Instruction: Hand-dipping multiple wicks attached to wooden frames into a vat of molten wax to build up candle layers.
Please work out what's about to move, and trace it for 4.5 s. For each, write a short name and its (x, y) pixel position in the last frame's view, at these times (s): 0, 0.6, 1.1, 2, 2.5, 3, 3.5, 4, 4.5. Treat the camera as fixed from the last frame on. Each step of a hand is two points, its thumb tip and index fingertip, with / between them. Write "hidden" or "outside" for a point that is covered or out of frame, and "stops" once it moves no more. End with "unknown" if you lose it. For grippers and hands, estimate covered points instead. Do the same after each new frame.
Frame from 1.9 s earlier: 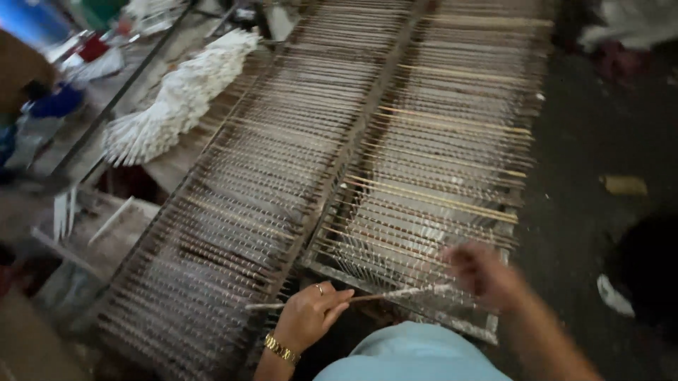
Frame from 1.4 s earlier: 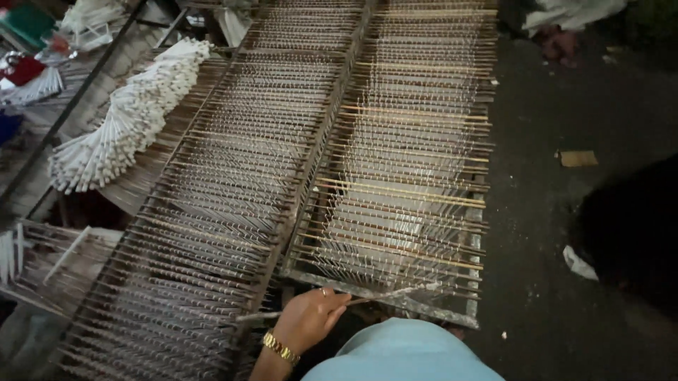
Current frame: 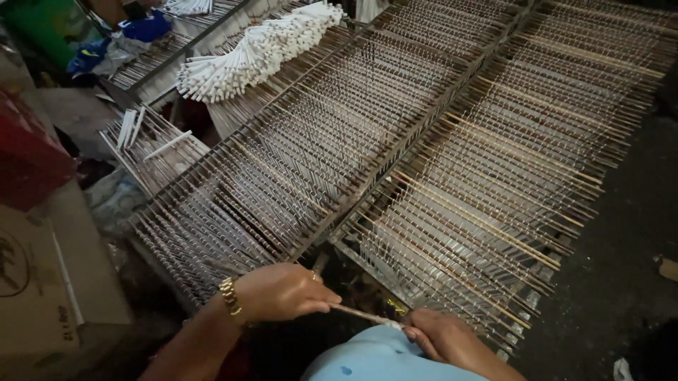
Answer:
wax-coated wooden stick: (334, 306) (217, 235) (324, 282) (334, 292) (371, 263) (379, 271) (374, 273) stops
left hand: (329, 310)/(341, 304) (214, 247)/(227, 237) (332, 288)/(340, 279) (342, 300)/(352, 290) (348, 279)/(359, 274) (353, 286)/(364, 278) (351, 286)/(360, 279) (348, 287)/(359, 280) (346, 290)/(354, 281)
right hand: (408, 328)/(408, 335) (477, 303)/(476, 310) (451, 320)/(455, 330) (459, 322)/(456, 331) (452, 322)/(451, 334) (458, 336)/(448, 336) (456, 331)/(449, 330) (457, 327)/(446, 325) (453, 321)/(450, 321)

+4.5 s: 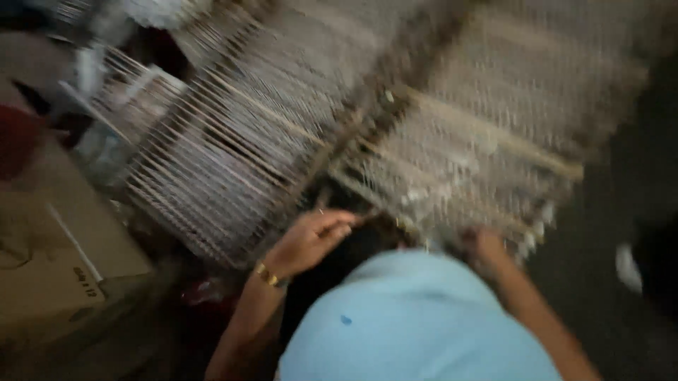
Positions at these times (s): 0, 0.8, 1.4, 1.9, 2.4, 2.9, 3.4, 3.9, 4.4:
wax-coated wooden stick: (376, 214) (375, 217) (382, 209) (384, 223) (395, 234) stops
left hand: (346, 229)/(355, 219) (347, 230)/(356, 223) (350, 225)/(357, 217) (356, 237)/(364, 231) (374, 243)/(382, 238) (374, 242)/(384, 234) (375, 242)/(384, 234) (376, 244)/(387, 236) (378, 246)/(388, 238)
right hand: (464, 239)/(461, 238) (487, 271)/(485, 263) (491, 272)/(486, 265) (484, 272)/(481, 265) (485, 274)/(486, 267) (487, 280)/(481, 272) (492, 279)/(488, 274) (488, 287)/(487, 281) (487, 286)/(485, 279)

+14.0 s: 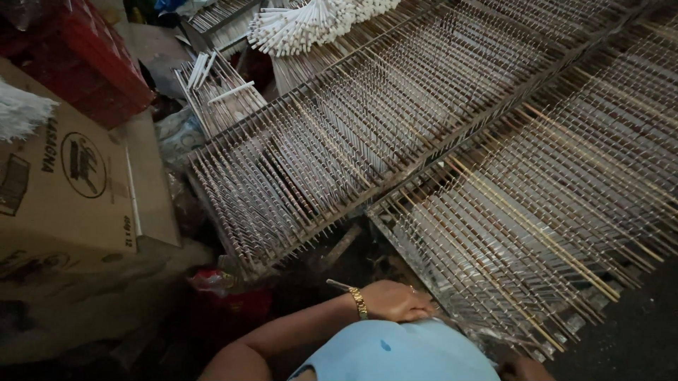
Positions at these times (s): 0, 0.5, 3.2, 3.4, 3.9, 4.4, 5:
wax-coated wooden stick: (424, 312) (424, 310) (357, 269) (353, 265) (378, 273) (373, 267) (306, 272)
left hand: (428, 316)/(435, 315) (425, 313)/(430, 310) (354, 270)/(364, 272) (351, 265)/(360, 268) (378, 271)/(388, 276) (368, 269)/(376, 270) (293, 281)/(302, 277)
right hand: (500, 373)/(498, 375) (500, 369)/(496, 368) (474, 346)/(472, 355) (479, 334)/(476, 345) (495, 360)/(495, 363) (443, 279)/(444, 283) (369, 167)/(365, 167)

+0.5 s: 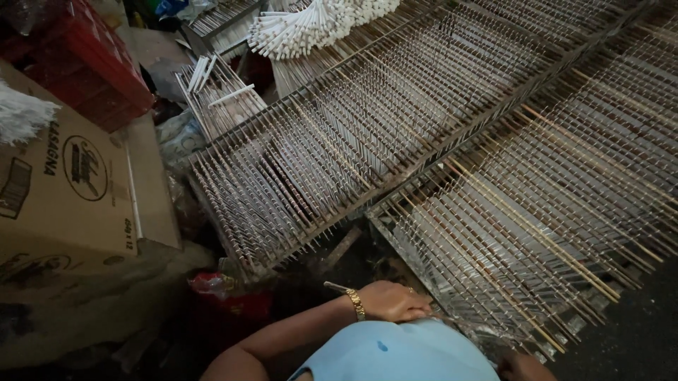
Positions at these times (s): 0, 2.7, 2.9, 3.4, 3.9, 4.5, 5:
wax-coated wooden stick: (424, 312) (357, 271) (353, 267) (378, 275) (373, 269) (306, 274) (295, 275)
left hand: (425, 315)/(429, 312) (354, 272)/(364, 274) (351, 267)/(360, 270) (378, 273)/(388, 278) (368, 271)/(376, 272) (293, 283)/(302, 279) (282, 287)/(291, 281)
right hand: (501, 372)/(496, 371) (475, 348)/(472, 357) (479, 337)/(477, 347) (495, 362)/(496, 365) (443, 281)/(444, 285) (369, 170)/(365, 169) (360, 174)/(367, 174)

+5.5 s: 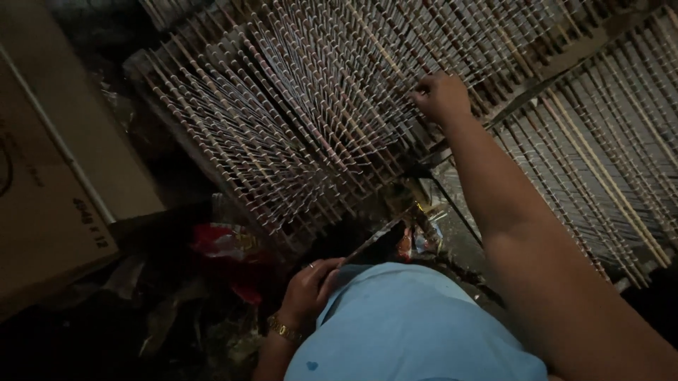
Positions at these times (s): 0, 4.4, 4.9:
wax-coated wooden stick: (347, 259) outside outside
left hand: (337, 274)/(343, 261) outside outside

